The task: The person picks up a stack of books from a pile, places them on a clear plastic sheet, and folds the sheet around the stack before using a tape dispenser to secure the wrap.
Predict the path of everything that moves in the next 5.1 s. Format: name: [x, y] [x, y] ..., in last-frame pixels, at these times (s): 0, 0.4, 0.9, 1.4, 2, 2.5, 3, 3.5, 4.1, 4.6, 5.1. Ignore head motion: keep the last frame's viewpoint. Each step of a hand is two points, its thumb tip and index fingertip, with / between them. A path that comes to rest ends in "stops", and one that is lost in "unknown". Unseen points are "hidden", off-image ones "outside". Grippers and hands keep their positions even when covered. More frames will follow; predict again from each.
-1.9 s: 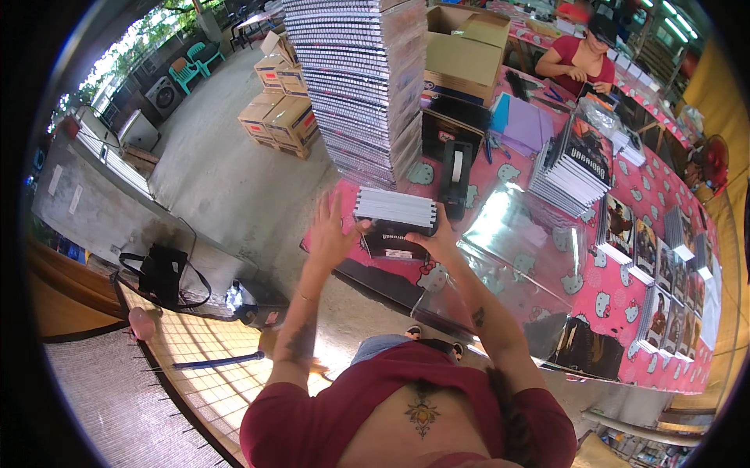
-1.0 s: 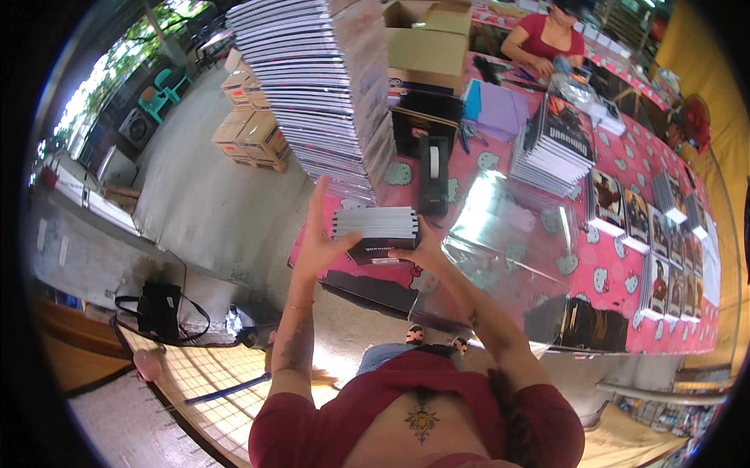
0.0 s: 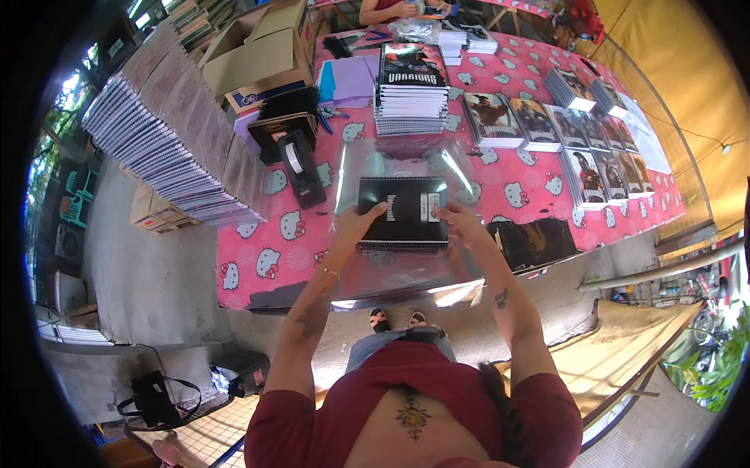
clear plastic sheet: [405, 216] [405, 216] [402, 215] [400, 215] [405, 207] [406, 211] [408, 205] stops
left hand: [381, 206]/[369, 215] [386, 202]/[360, 205] [359, 283]/[358, 279] [357, 276]/[356, 268] [343, 249]/[339, 246] [342, 240]/[343, 238] [355, 177]/[351, 173] [403, 156]/[401, 150] [363, 178]/[361, 189] [361, 177]/[362, 178] [409, 155]/[407, 151]
right hand: [435, 209]/[433, 206] [444, 207]/[448, 206] [448, 278]/[446, 274] [442, 281]/[442, 274] [453, 261]/[453, 251] [454, 274]/[456, 248] [393, 262]/[397, 231] [397, 260]/[397, 231] stops

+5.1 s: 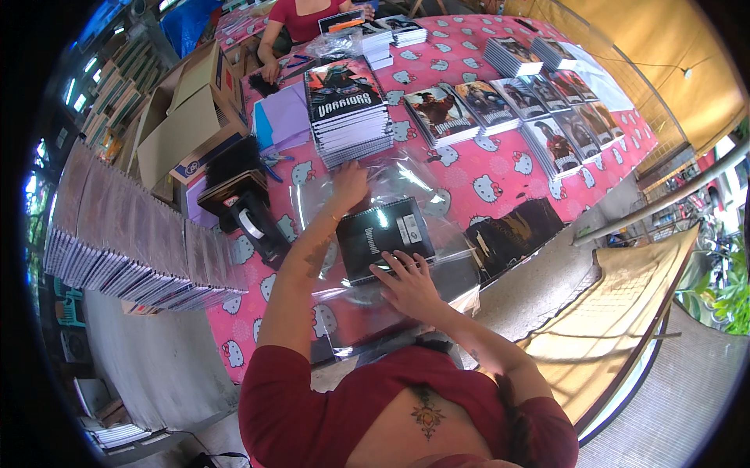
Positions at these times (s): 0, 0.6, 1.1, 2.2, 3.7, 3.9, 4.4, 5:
clear plastic sheet: [382, 228] [379, 232] [377, 235] [377, 235] [378, 242] [389, 229] [386, 229] [375, 247]
left hand: [364, 180]/[361, 176] [372, 208]/[367, 202] [384, 252]/[384, 243] [306, 265]/[288, 257] [405, 272]/[392, 263] [371, 271]/[366, 260] [315, 193]/[309, 190] [272, 256]/[274, 257]
right hand: [387, 293]/[375, 268] [382, 291]/[373, 263] [388, 273]/[386, 255] [405, 273]/[398, 244] [380, 229]/[379, 219] [387, 171]/[385, 185] [394, 153]/[385, 139] [350, 257]/[341, 226]

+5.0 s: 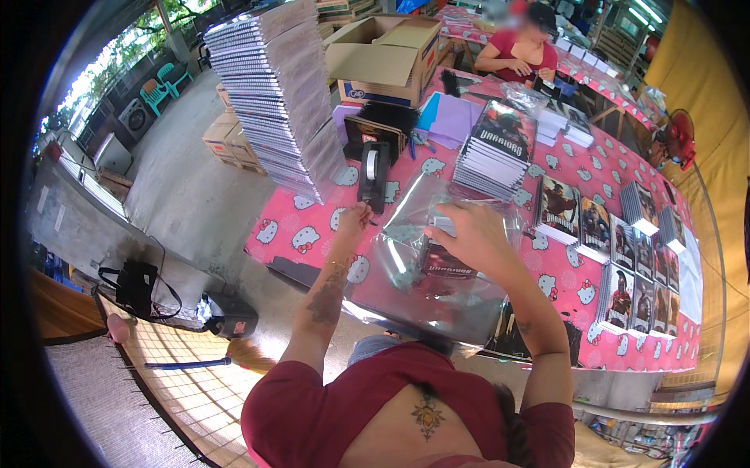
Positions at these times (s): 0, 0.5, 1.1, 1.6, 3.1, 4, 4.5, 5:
clear plastic sheet: [451, 242] [454, 243] [468, 236] [464, 246] [469, 243] [462, 239] stops
left hand: [364, 199]/[364, 201] [429, 208]/[436, 189] [457, 213]/[465, 211] [472, 222]/[482, 220] [455, 227]/[458, 214] [460, 218]/[457, 215] [364, 189]/[366, 192] [379, 192]/[376, 191]
right hand: [431, 233]/[442, 210] [427, 237]/[434, 213] [482, 184]/[483, 159] [469, 274]/[465, 243] [479, 247]/[473, 207] [476, 229]/[474, 217] stops

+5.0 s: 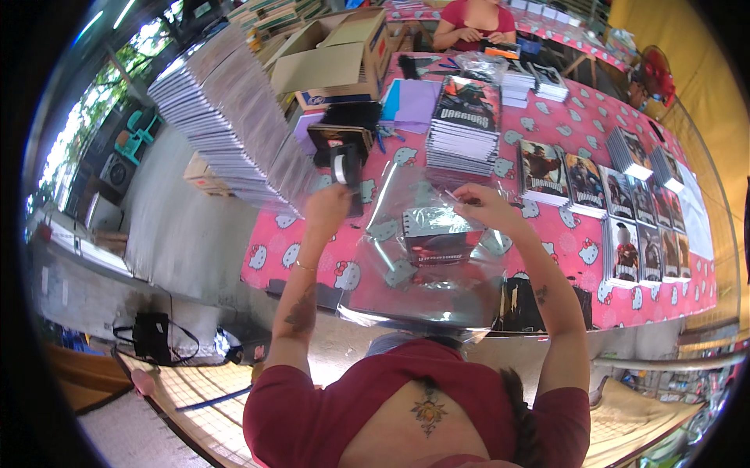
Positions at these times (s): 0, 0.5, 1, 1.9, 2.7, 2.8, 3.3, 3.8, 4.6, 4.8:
left hand: [352, 196]/[349, 196] [431, 213]/[434, 217] [454, 236]/[448, 201] [341, 194]/[336, 190] [346, 200]/[348, 197] [349, 202]/[351, 198] [405, 208]/[413, 194] [423, 203]/[427, 200] [439, 203]/[423, 161] [429, 210]/[428, 193]
right hand: [457, 208]/[455, 197] [453, 210]/[452, 195] [413, 294]/[396, 282] [465, 208]/[465, 186] [418, 187]/[409, 185] [424, 170]/[420, 166] [418, 224]/[423, 206] [506, 197]/[518, 171] [461, 205]/[462, 190] [447, 190]/[447, 174]

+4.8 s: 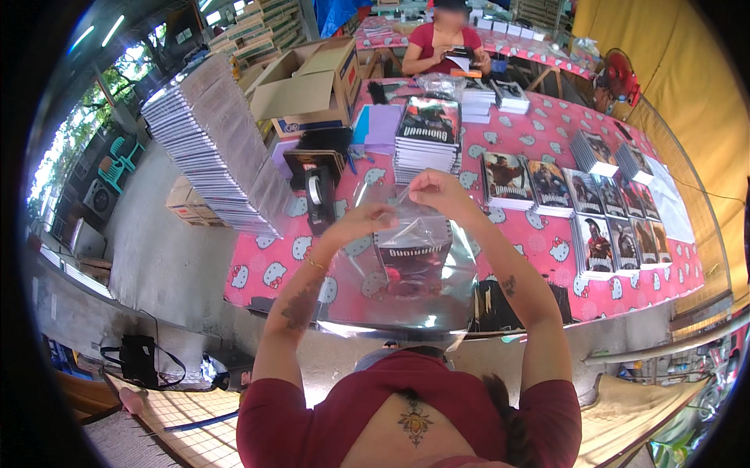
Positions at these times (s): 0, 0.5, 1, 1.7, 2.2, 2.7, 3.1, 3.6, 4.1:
stack of black spiral notebooks: [412, 248] [415, 251] [415, 246] [415, 248] [415, 247] [420, 248] [379, 193] [197, 62] [177, 66]
clear plastic sheet: [412, 234] [415, 243] [415, 237] [415, 242] [415, 241] [419, 242] [379, 190] [197, 62] [177, 66]
left hand: [398, 219]/[397, 205] [400, 249]/[402, 233] [406, 225]/[400, 213] [318, 214]/[320, 215] [382, 213]/[379, 207] [389, 236]/[403, 225] [349, 224]/[329, 193] [157, 60]/[124, 92] [179, 67]/[158, 63]
right hand: [414, 199]/[413, 186] [429, 254]/[424, 233] [427, 228]/[426, 210] [430, 226]/[429, 211] [429, 228]/[427, 212] [440, 245]/[451, 205] [433, 218]/[434, 180] [452, 258]/[455, 243] [454, 288]/[457, 278]

